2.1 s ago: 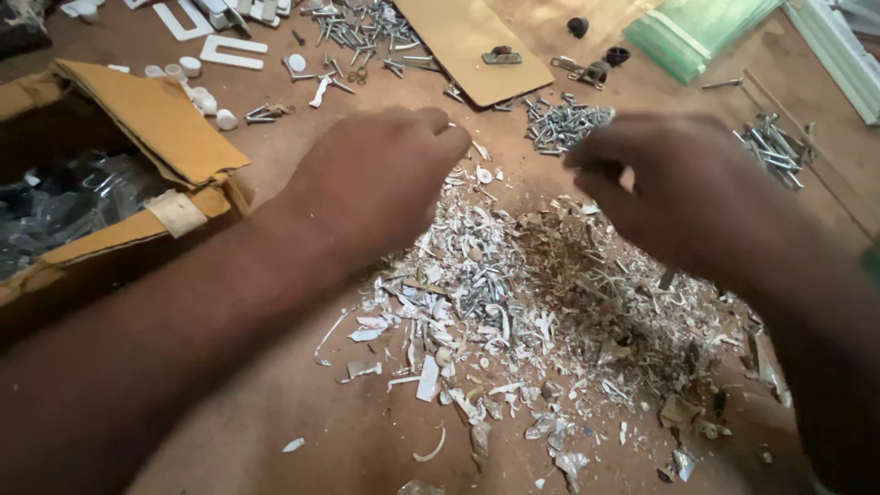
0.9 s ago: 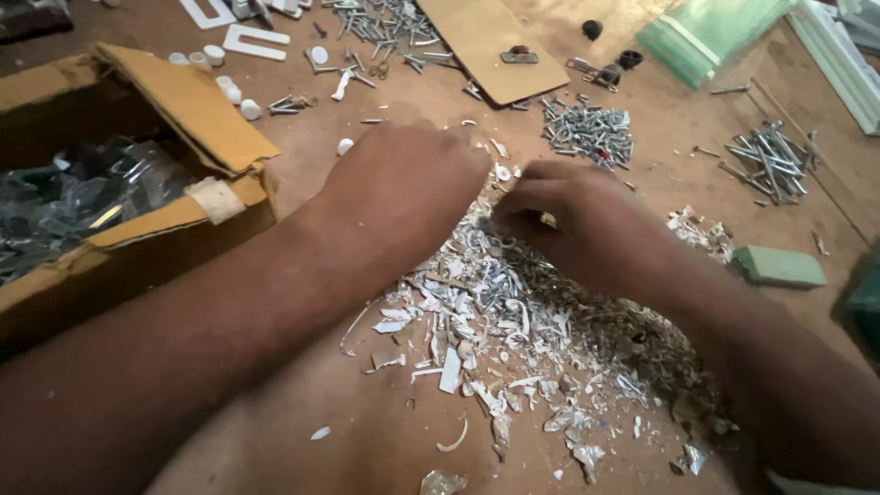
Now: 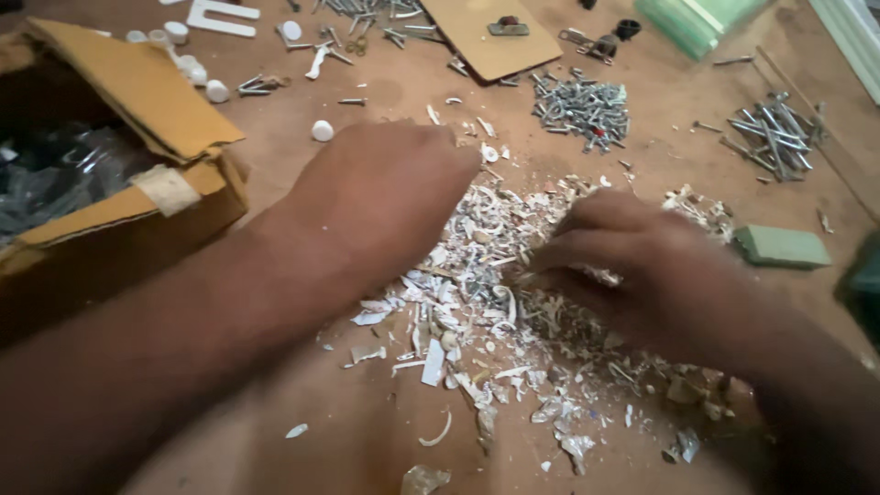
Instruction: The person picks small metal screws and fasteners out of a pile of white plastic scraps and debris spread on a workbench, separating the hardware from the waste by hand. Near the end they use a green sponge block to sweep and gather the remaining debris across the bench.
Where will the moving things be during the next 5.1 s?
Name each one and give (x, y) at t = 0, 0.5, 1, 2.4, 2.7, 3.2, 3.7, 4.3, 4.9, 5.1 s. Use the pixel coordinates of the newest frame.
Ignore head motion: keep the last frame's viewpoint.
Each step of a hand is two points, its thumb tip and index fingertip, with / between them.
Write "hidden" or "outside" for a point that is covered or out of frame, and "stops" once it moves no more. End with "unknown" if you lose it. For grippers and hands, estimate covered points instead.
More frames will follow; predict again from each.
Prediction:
bunch of small metal screws: hidden hidden hidden (492, 238) (493, 232) hidden hidden (451, 190) hidden hidden
bunch of small metal screws: hidden (691, 247) hidden hidden hidden hidden hidden hidden (637, 249) hidden
left hand: (426, 189)/(437, 192) (490, 244)/(494, 239) (466, 270)/(470, 273) (483, 256)/(473, 235) (494, 250)/(514, 251) (465, 274)/(476, 283) (459, 290)/(461, 302) (460, 167)/(459, 196) (488, 150)/(473, 196) (475, 184)/(485, 200)
right hand: (538, 293)/(529, 270) (647, 271)/(643, 255) (545, 295)/(534, 272) (571, 279)/(571, 271) (565, 265)/(555, 271) (560, 338)/(561, 325) (599, 261)/(573, 258) (494, 314)/(501, 306) (621, 203)/(614, 257) (567, 263)/(591, 291)

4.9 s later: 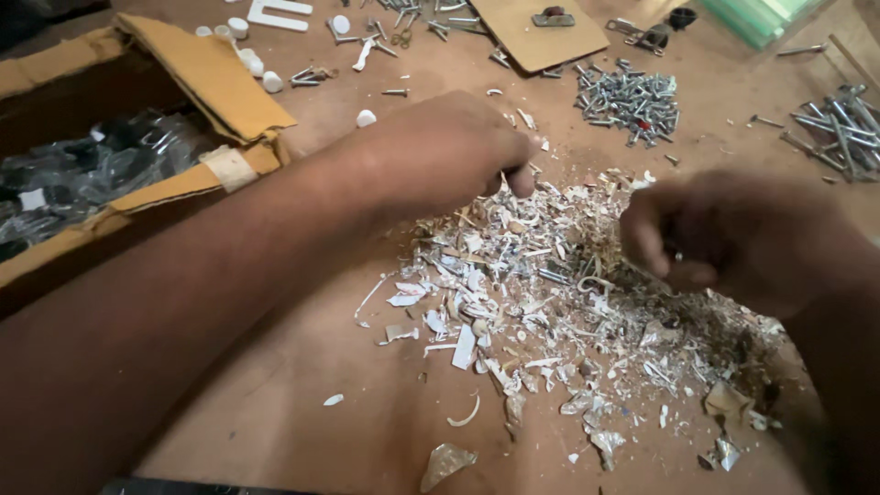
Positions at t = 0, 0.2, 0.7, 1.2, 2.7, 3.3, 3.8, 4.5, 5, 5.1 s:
bunch of small metal screws: (683, 247) hidden hidden hidden hidden (747, 206) hidden hidden hidden hidden
left hand: (530, 142)/(513, 189) (514, 176)/(524, 192) (517, 261)/(523, 242) (493, 266)/(511, 272) (507, 149)/(511, 176) (507, 172)/(479, 176) (511, 215)/(503, 204) (528, 222)/(519, 210) (537, 237)/(535, 233) (528, 232)/(531, 232)
right hand: (668, 198)/(659, 255) (608, 260)/(632, 290) (557, 274)/(569, 268) (590, 261)/(587, 250) (527, 288)/(519, 261) (711, 159)/(693, 198) (605, 247)/(591, 228) (557, 245)/(553, 231) (605, 275)/(580, 252) (611, 280)/(589, 263)

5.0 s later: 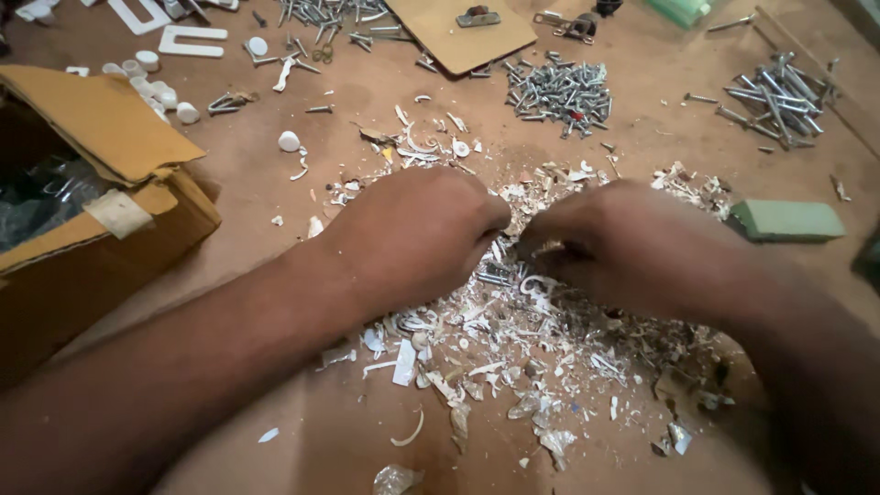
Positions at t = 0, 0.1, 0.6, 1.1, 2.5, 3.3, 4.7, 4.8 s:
left hand: (481, 238)/(481, 234) (472, 234)/(478, 233) (459, 232)/(450, 234) (468, 218)/(452, 207) (445, 173)/(450, 191) (504, 219)/(494, 219) (481, 293)/(498, 284) (476, 290)/(477, 285)
right hand: (554, 268)/(529, 247) (561, 272)/(540, 257) (551, 250)/(542, 232) (506, 247)/(491, 226) (531, 244)/(509, 222) (530, 214)/(528, 207) (547, 269)/(574, 266) (543, 279)/(573, 267)

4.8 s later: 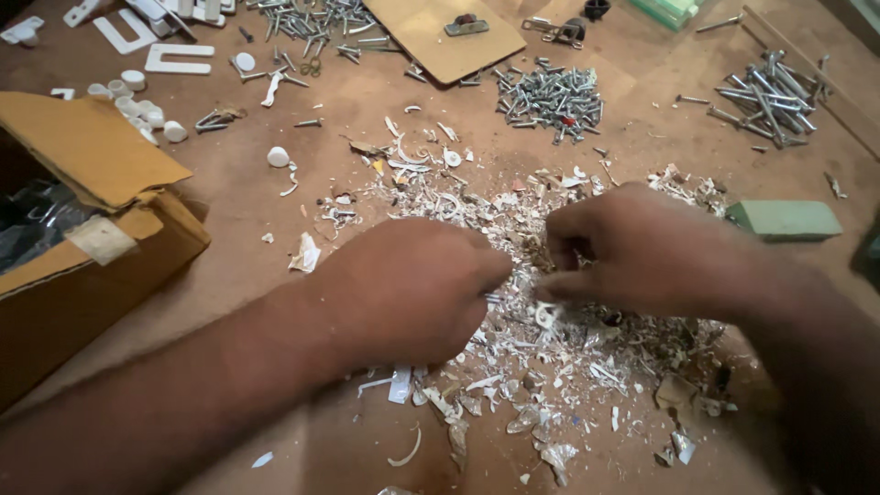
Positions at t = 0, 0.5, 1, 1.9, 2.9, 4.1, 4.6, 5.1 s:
bunch of small metal screws: hidden hidden hidden hidden (421, 221) (424, 245) hidden hidden
left hand: (471, 301)/(472, 295) (471, 312)/(473, 305) (471, 277)/(467, 272) (477, 268)/(478, 270) (443, 182)/(442, 216) (473, 206)/(452, 245) (503, 246)/(463, 267) (512, 254)/(467, 276)
right hand: (538, 287)/(569, 273) (576, 305)/(550, 307) (579, 282)/(577, 267) (574, 290)/(639, 289) (574, 243)/(599, 238) (565, 263)/(539, 249) (550, 253)/(541, 235) (577, 228)/(562, 222)

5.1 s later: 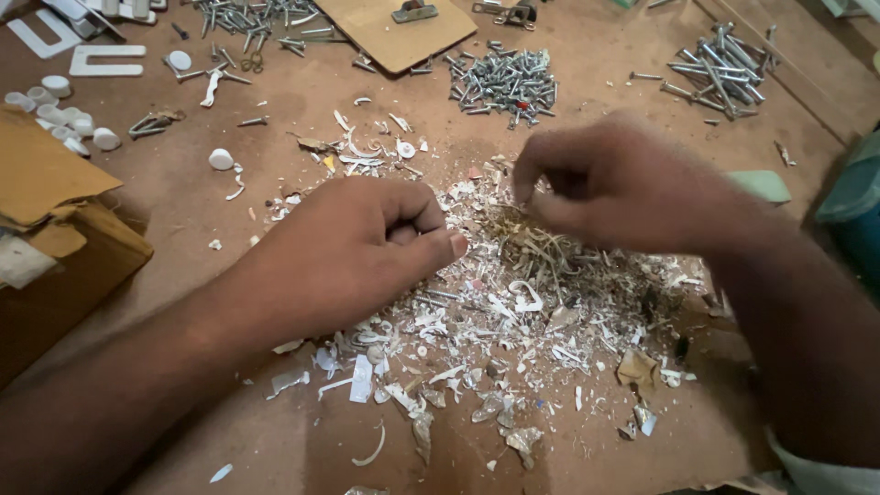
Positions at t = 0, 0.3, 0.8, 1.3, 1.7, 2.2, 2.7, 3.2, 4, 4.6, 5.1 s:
bunch of small metal screws: hidden hidden hidden hidden hidden (574, 231) hidden hidden (586, 170) hidden hidden
left hand: (468, 242)/(427, 267) (473, 246)/(432, 270) (461, 253)/(428, 266) (465, 346)/(498, 338) (452, 329)/(458, 323) (469, 311)/(464, 307) (460, 286)/(456, 290) (454, 270)/(446, 264) (462, 245)/(449, 257) (277, 92)/(276, 121) (430, 80)/(433, 93)
right hand: (537, 211)/(524, 206) (518, 238)/(511, 224) (510, 240)/(511, 231) (571, 174)/(629, 218) (553, 207)/(598, 228) (521, 275)/(524, 281) (540, 270)/(542, 270) (492, 308)/(478, 294) (541, 207)/(536, 210) (706, 18)/(735, 28) (585, 102)/(568, 102)

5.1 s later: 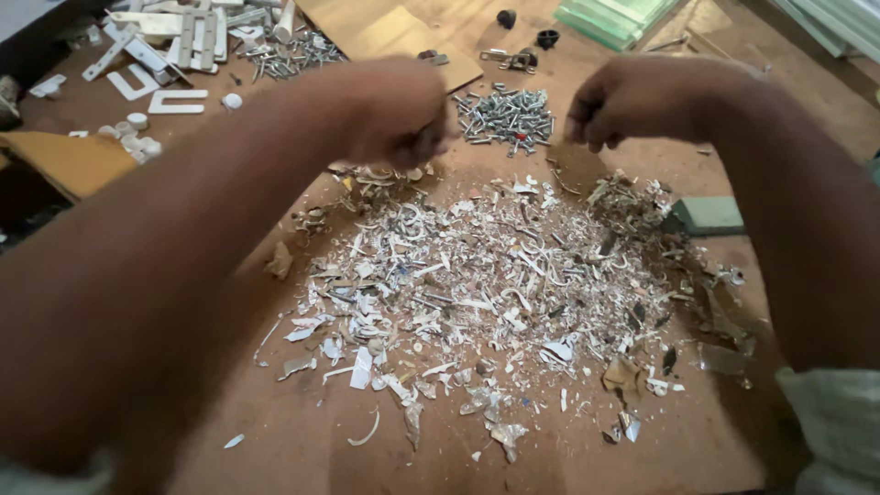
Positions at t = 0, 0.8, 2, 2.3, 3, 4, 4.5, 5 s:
left hand: (443, 120)/(444, 131) (457, 82)/(442, 56) (331, 231)/(330, 179) (336, 237)/(336, 191) (346, 224)/(347, 195) (406, 203)/(406, 204) (408, 166)/(402, 170) (412, 194)/(410, 192)
right hand: (587, 139)/(572, 139) (598, 5)/outside (465, 243)/(474, 227) (464, 248)/(469, 232) (506, 201)/(498, 203) (467, 188)/(464, 184) (460, 228)/(435, 222) (446, 228)/(443, 216)

